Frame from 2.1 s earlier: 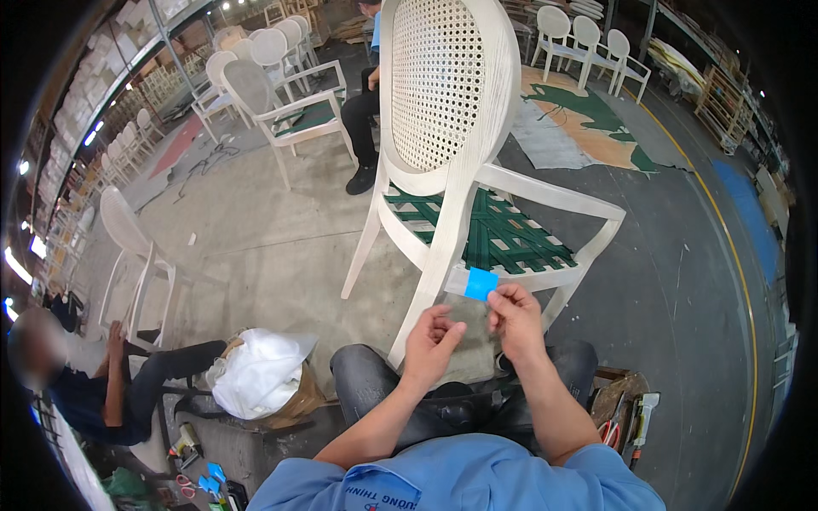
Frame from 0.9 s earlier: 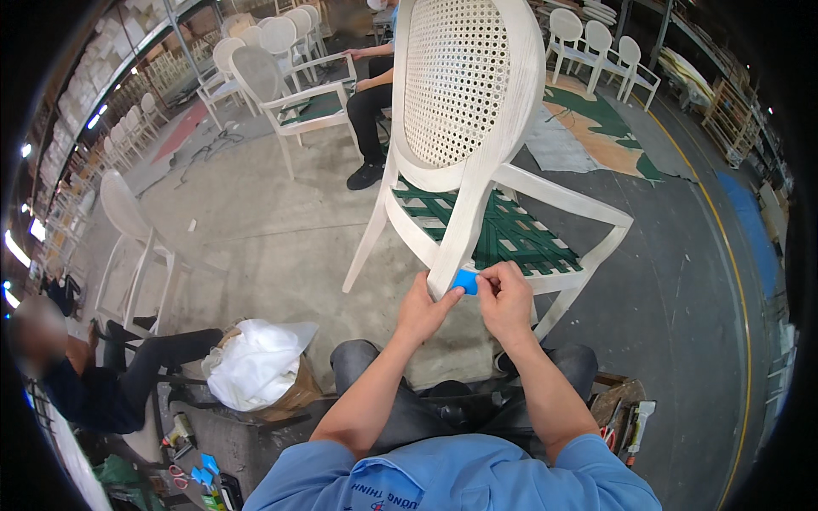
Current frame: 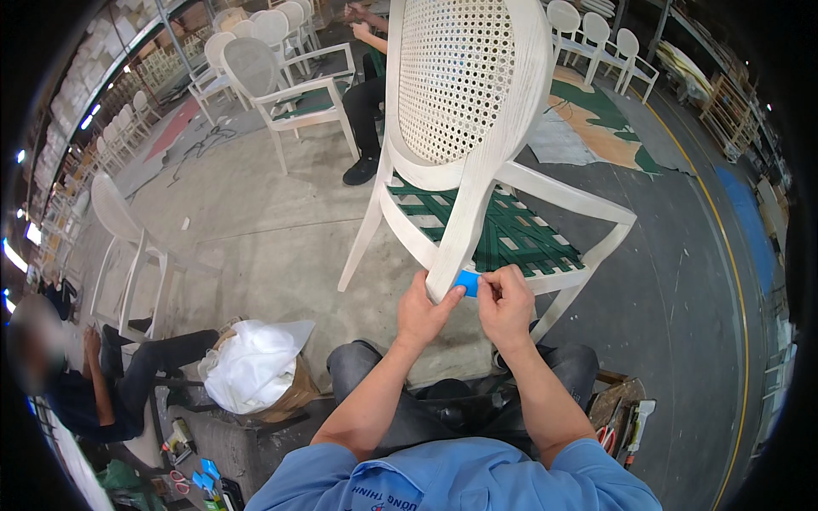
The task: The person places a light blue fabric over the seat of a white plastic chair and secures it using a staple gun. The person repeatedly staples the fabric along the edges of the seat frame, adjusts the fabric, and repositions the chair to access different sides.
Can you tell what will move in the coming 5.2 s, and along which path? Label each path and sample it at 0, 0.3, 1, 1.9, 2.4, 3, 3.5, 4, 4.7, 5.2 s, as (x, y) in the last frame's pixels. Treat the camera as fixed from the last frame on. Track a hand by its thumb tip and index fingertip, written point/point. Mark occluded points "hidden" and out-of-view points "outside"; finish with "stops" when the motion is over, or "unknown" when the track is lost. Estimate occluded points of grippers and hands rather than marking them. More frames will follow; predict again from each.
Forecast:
gray pneumatic staple gun: (638, 424) (638, 424) (638, 424) (638, 424) (638, 424) (638, 424) (633, 421) (635, 416) (555, 334) (495, 321)
right hand: (482, 280)/(488, 281) (482, 281)/(488, 282) (485, 288)/(490, 276) (483, 284)/(487, 277) (483, 284)/(487, 279) (545, 292)/(555, 275) (632, 432)/(639, 429) (633, 423)/(639, 414) (554, 345)/(558, 293) (520, 335)/(507, 284)

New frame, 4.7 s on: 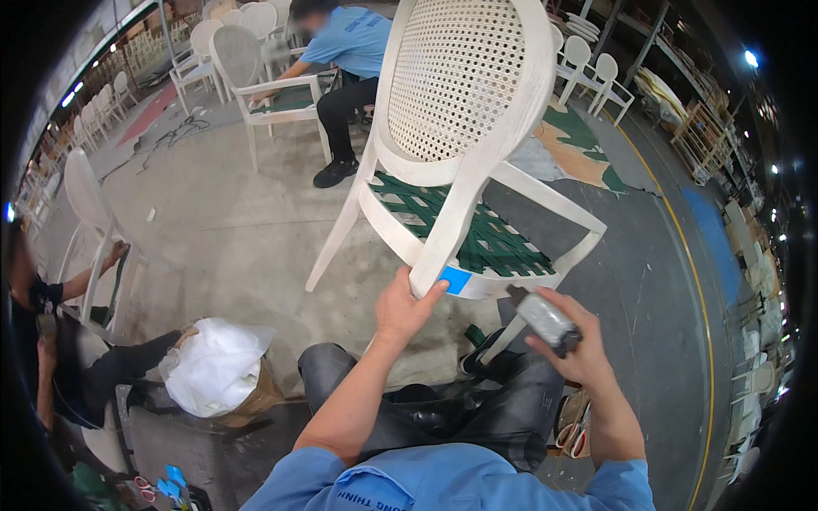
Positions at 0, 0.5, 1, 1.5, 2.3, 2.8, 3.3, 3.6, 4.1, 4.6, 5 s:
gray pneumatic staple gun: (547, 322) (474, 308) (470, 310) (462, 314) (449, 329) (442, 332) (442, 329) (445, 321) (450, 314) (449, 315) (532, 324)
right hand: (534, 340)/(539, 290) (499, 332)/(488, 281) (498, 335)/(486, 282) (498, 338)/(485, 282) (488, 353)/(472, 299) (487, 356)/(467, 300) (484, 351)/(469, 297) (490, 343)/(481, 288) (499, 342)/(480, 283) (495, 340)/(479, 284) (522, 350)/(524, 296)

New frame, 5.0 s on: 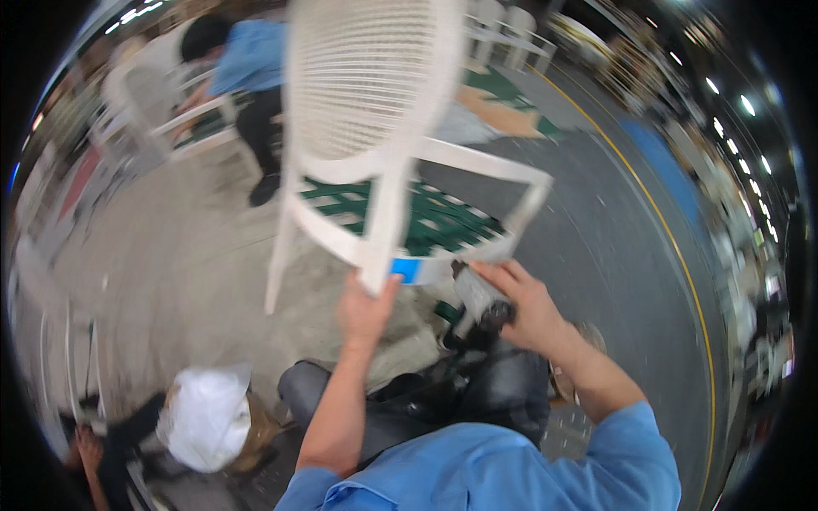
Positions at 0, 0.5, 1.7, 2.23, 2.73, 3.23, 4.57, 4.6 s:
white cane-back armchair with green webbing: (394, 179) (350, 177) (347, 199) (360, 190) (366, 159) (309, 176) (355, 198) (355, 198)
small blue square patch: (405, 270) (365, 269) (374, 279) (370, 281) (320, 207) hidden hidden hidden
gray pneumatic staple gun: (483, 300) (623, 345) hidden hidden (614, 327) stops
left hand: (396, 278)/(365, 266) (359, 269)/(342, 260) (370, 280)/(344, 275) (366, 282)/(342, 269) (345, 259)/(314, 246) (313, 327)/(289, 311) (232, 374)/(225, 372) (227, 376)/(221, 375)
right hand: (489, 315)/(475, 262) (613, 334)/(614, 335) (544, 225)/(556, 183) (504, 193)/(505, 184) (426, 272)/(426, 236) (454, 200)/(454, 194) (294, 374)/(279, 362) (284, 390)/(269, 378)

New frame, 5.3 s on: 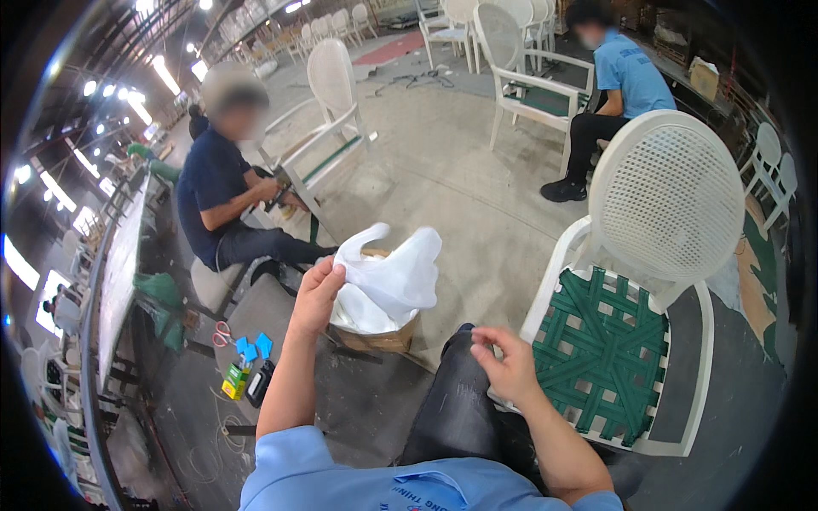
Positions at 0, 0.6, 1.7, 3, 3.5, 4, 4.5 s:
pale blue-white fabric sheet: (390, 272) (495, 386) (701, 388) (599, 361) (593, 361) stops
left hand: (343, 266)/(355, 258) (430, 393)/(446, 362) (715, 287)/(719, 273) (545, 347)/(550, 332) (558, 354)/(552, 319) (539, 354)/(531, 326) (549, 352)/(542, 324)
right hand: (473, 349)/(477, 329) (551, 345)/(545, 332) (742, 408)/(746, 400) (507, 397)/(512, 388) (662, 377)/(669, 384) (653, 352)/(656, 351) (654, 369)/(654, 372)

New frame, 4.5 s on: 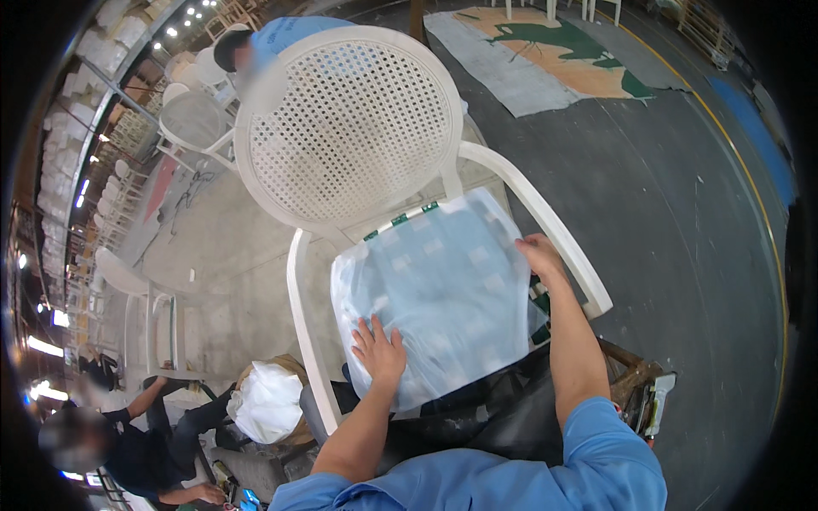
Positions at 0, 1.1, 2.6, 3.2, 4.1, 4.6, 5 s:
gray pneumatic staple gun: (657, 401) (657, 401) (657, 401) (658, 404) (677, 293) (518, 222) (488, 222)
pale blue-white fabric sheet: (435, 298) (447, 292) (392, 304) (403, 302) (399, 303) (401, 296) (398, 295)
left hand: (396, 330)/(372, 314) (403, 324)/(377, 310) (279, 325)/(266, 299) (475, 335)/(469, 307) (481, 251)/(473, 230) (489, 256)/(479, 232) (489, 257)/(477, 231)
right hand: (514, 241)/(523, 239) (544, 268)/(556, 262) (507, 309)/(510, 308) (668, 388)/(682, 378) (678, 299)/(685, 274) (520, 244)/(509, 221) (508, 239)/(496, 215)

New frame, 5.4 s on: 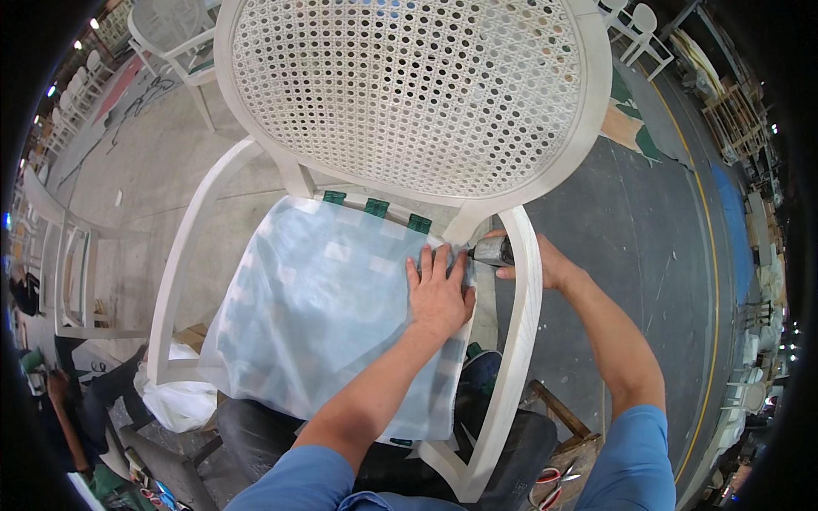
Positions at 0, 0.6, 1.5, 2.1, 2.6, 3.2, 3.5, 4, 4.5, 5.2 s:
gray pneumatic staple gun: (495, 252) (497, 255) (497, 293) (492, 300) (489, 337) (486, 342) (487, 356) (474, 381) (470, 402) (464, 422)
pale blue-white fabric sheet: (343, 313) (343, 316) (342, 321) (341, 324) (345, 322) (345, 325) (343, 326) (341, 332) stops
right hand: (499, 277)/(488, 235) (504, 274)/(488, 238) (503, 310)/(485, 273) (499, 317)/(483, 279) (501, 345)/(482, 308) (497, 350)/(477, 314) (499, 360)/(482, 321) (490, 383)/(471, 344) (488, 403)/(471, 368) (480, 419)/(459, 385)

